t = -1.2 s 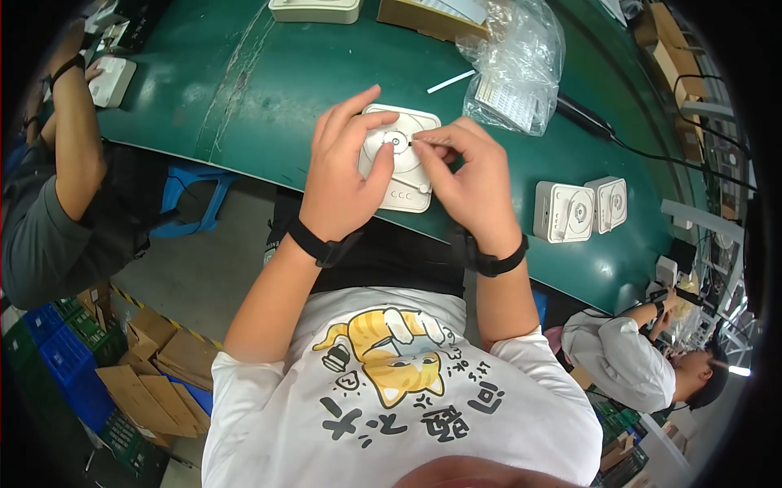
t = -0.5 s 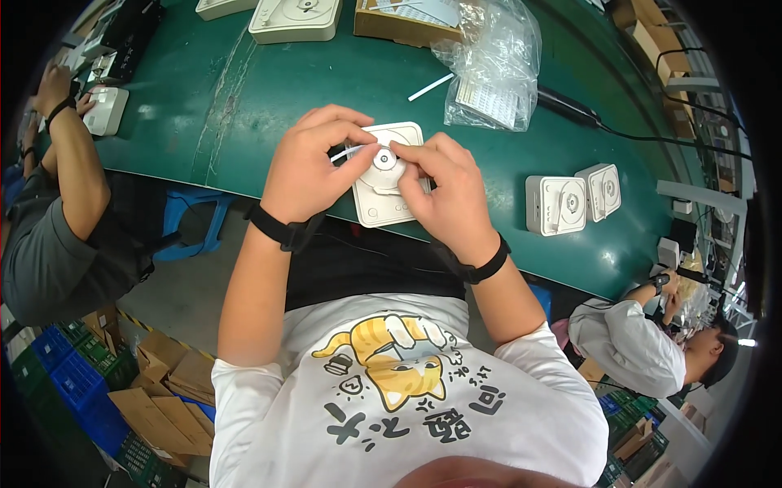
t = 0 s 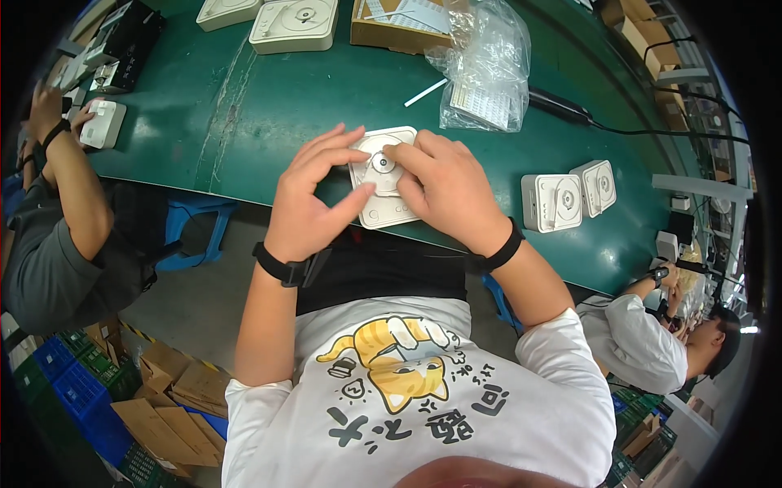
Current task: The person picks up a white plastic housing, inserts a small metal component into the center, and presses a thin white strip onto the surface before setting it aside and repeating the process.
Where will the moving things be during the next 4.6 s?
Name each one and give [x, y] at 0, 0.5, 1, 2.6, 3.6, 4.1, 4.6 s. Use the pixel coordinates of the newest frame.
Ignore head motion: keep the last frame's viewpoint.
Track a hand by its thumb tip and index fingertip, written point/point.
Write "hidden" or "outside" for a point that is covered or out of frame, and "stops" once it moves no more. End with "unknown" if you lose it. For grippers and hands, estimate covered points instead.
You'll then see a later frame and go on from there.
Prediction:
white plastic housing: [386, 176] [379, 175] [388, 180] [364, 183] [349, 191] [359, 186] [359, 182]
left hand: [375, 198]/[369, 167] [391, 219]/[375, 148] [388, 222]/[384, 164] [353, 189]/[350, 184] [350, 220]/[325, 157] [357, 232]/[334, 165] [360, 220]/[333, 162]
right hand: [409, 171]/[392, 155] [368, 191]/[381, 179] [406, 173]/[409, 162] [378, 174]/[396, 165] [360, 176]/[387, 162] [366, 175]/[375, 142] [370, 182]/[373, 150]

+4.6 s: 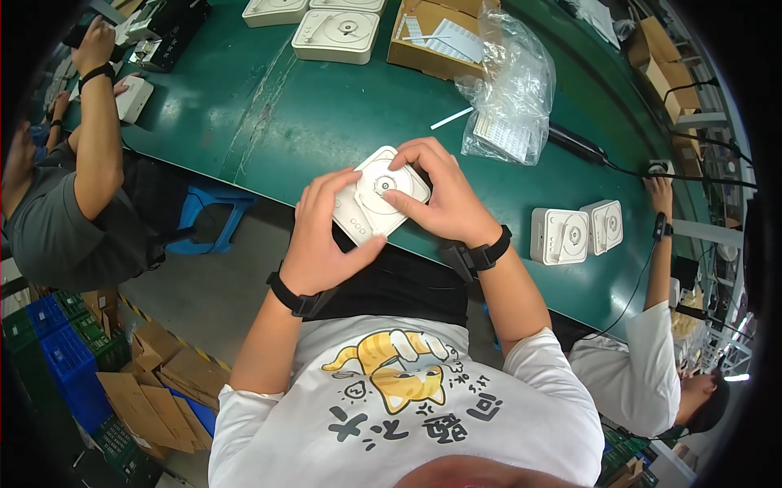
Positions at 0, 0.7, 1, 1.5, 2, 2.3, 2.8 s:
white plastic housing: [380, 195] [383, 196] [384, 196] [385, 197] [434, 217] [504, 229] [589, 252]
left hand: [374, 232]/[357, 172] [379, 200]/[363, 170] [379, 204]/[363, 174] [380, 204]/[361, 174] [403, 236]/[406, 184] [403, 241]/[414, 197] [325, 84]/[323, 39]
right hand: [389, 197]/[396, 167] [401, 194]/[393, 168] [402, 200]/[392, 170] [400, 204]/[390, 172] [400, 264]/[423, 196] [467, 254]/[517, 215] [506, 222]/[524, 197]

